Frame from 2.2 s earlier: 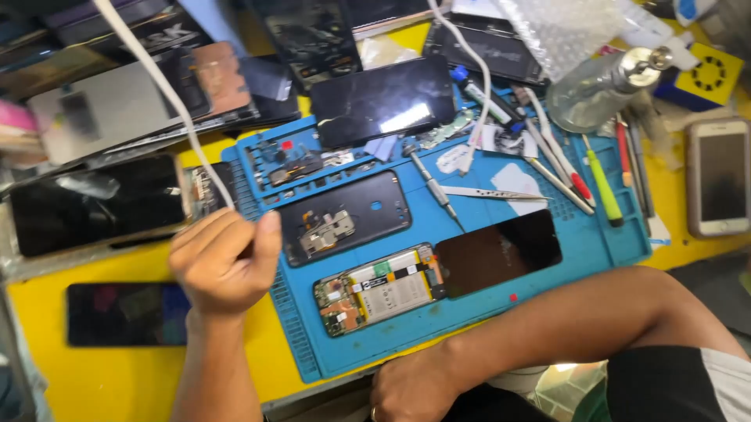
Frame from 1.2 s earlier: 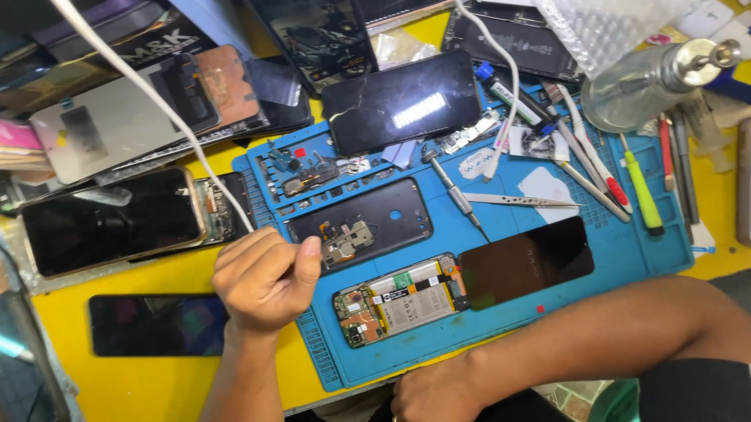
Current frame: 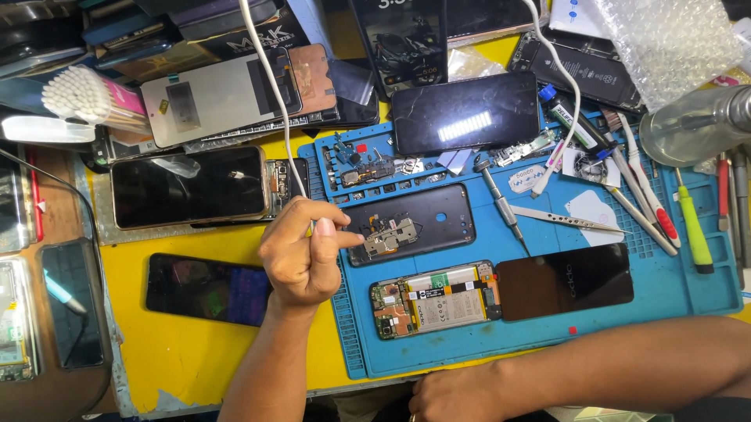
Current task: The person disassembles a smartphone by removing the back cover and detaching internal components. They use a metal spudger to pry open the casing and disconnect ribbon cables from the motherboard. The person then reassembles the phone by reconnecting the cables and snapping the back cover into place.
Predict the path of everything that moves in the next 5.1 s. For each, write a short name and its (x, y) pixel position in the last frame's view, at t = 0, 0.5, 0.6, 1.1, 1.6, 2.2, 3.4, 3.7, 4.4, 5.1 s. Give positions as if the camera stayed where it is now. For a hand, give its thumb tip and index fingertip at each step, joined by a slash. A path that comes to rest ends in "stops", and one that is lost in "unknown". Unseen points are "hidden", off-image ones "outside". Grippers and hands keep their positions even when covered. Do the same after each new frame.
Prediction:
left hand: (320, 222)/(360, 232) (324, 223)/(358, 232) (324, 223)/(357, 232) (325, 223)/(358, 234) (331, 220)/(360, 234) (335, 217)/(359, 229) (450, 303)/(437, 280) (460, 341)/(464, 272) (458, 348)/(470, 275) (456, 343)/(470, 276)
right hand: outside outside outside outside outside/(441, 421) outside (605, 313)/(628, 292) (560, 334)/(568, 298) (541, 343)/(561, 300) (546, 347)/(559, 320)

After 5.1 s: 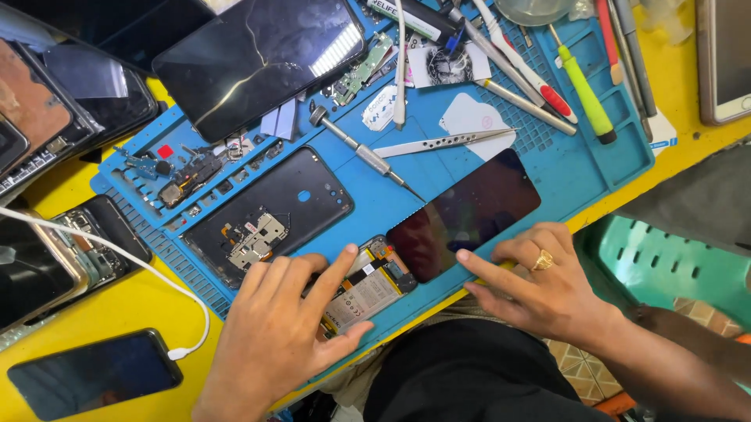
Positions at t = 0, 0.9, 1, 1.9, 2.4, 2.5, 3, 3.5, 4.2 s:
left hand: (367, 322)/(351, 249) (365, 321)/(352, 256) (365, 322)/(351, 256) (333, 294)/(323, 262) (341, 297)/(329, 261) (341, 297)/(330, 262) (338, 299)/(328, 264) (344, 302)/(332, 264) (346, 299)/(334, 263)
right hand: (467, 280)/(463, 254) (434, 313)/(421, 274) (434, 313)/(421, 274) (454, 276)/(446, 246) (505, 245)/(513, 207) (471, 271)/(471, 238) (451, 291)/(451, 252) (510, 247)/(531, 200) (482, 265)/(498, 217)

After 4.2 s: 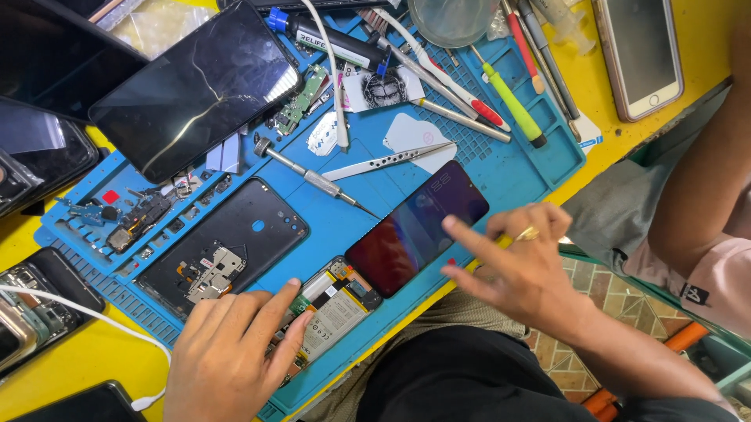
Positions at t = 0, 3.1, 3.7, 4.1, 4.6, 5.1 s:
silver precision screwdriver: (318, 181) (318, 181) (318, 181) (318, 181) (318, 181) (293, 173)
left hand: (310, 322)/(294, 287) (233, 368)/(249, 389) (237, 366)/(264, 383) (246, 369)/(266, 381) (249, 371)/(231, 399) (148, 306)/(151, 311)

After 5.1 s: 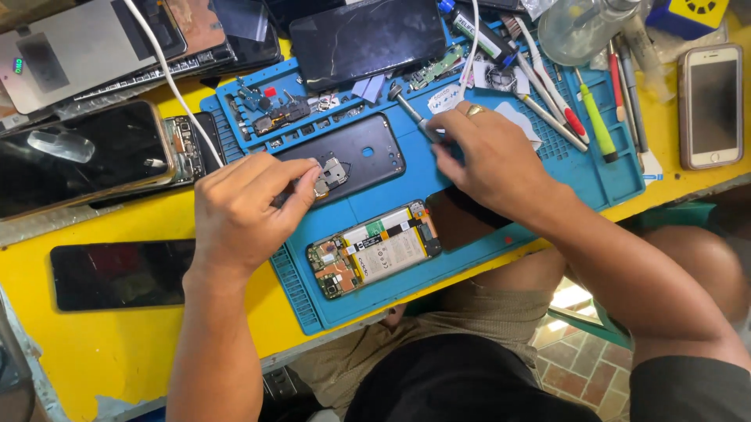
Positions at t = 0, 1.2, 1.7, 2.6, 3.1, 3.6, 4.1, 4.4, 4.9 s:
black display panel with ribbon cable: (481, 211) (481, 212) (555, 177) (469, 106) (428, 72) (433, 84) stops
silver phone battery with yellow edges: (386, 247) (386, 247) (386, 247) (386, 242) (399, 238) (397, 244) (385, 251) stops
silver precision screwdriver: (422, 123) (438, 111) (438, 111) hidden hidden hidden hidden hidden hidden
left hand: (313, 165)/(312, 170) (310, 173)/(307, 173) (305, 168)/(302, 175) (347, 233)/(347, 242) (380, 253)/(380, 264) (366, 229)/(369, 239) (363, 246)/(346, 235) (361, 231)/(342, 239) (356, 226)/(346, 229)
right hand: (438, 149)/(433, 128) (492, 244)/(451, 201) (556, 225)/(534, 149) unknown

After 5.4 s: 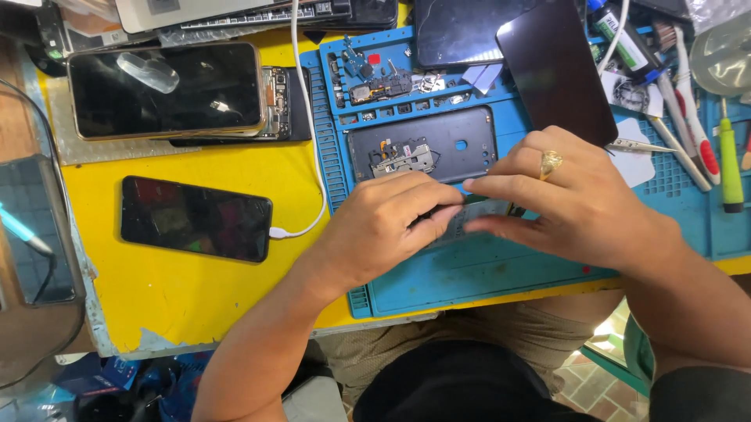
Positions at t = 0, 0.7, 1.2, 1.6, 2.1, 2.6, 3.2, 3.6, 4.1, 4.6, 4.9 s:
opened phone chassis with circuit board: (452, 223) (488, 196) (486, 188) (470, 218) (474, 253) (466, 226) (469, 222) (453, 219) (428, 206) (289, 156) (294, 167)
silver phone battery with yellow edges: (467, 220) (508, 190) (493, 183) (476, 208) (490, 244) (471, 216) (475, 217) (474, 210) (475, 177) (499, 124) (426, 152)
left hand: (456, 209)/(459, 203) (462, 210)/(470, 195) (474, 222)/(461, 159) (487, 242)/(463, 224) (488, 282)/(454, 254) (477, 260)/(478, 210) (467, 221)/(443, 223) (455, 199)/(467, 188) (408, 182)/(445, 145) (204, 110)/(310, 63) (208, 111)/(323, 65)
right hand: (468, 222)/(474, 189) (486, 232)/(497, 211) (461, 214)/(474, 222) (457, 263)/(476, 259) (468, 286)/(514, 289) (470, 253)/(513, 260) (474, 245)/(508, 254) (484, 229)/(518, 247) (498, 177)/(516, 131) (506, 132)/(527, 120) (425, 180)/(421, 181)

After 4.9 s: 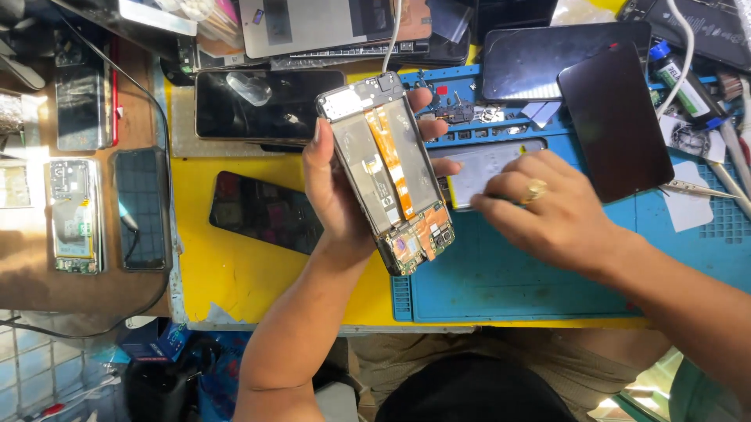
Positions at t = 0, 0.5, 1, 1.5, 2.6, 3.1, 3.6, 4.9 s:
opened phone chassis with circuit board: (386, 172) (422, 192) (454, 205) (469, 210) (482, 228) (488, 232) (490, 253) (489, 269)
silver phone battery with yellow edges: (487, 172) (464, 169) stops
left hand: (318, 123)/(410, 93) (372, 139)/(467, 125) (414, 143)/(502, 146) (440, 164)/(514, 162) (495, 175)/(486, 201) (485, 173)/(513, 192) (516, 197)/(512, 222) (524, 217)/(515, 239)
right hand: (482, 198)/(478, 198) (469, 205)/(472, 211) (525, 193)/(523, 191) (506, 239)/(501, 227) (478, 277)/(466, 273) (481, 274)/(480, 263) (486, 290)/(466, 278) (495, 299)/(459, 304)

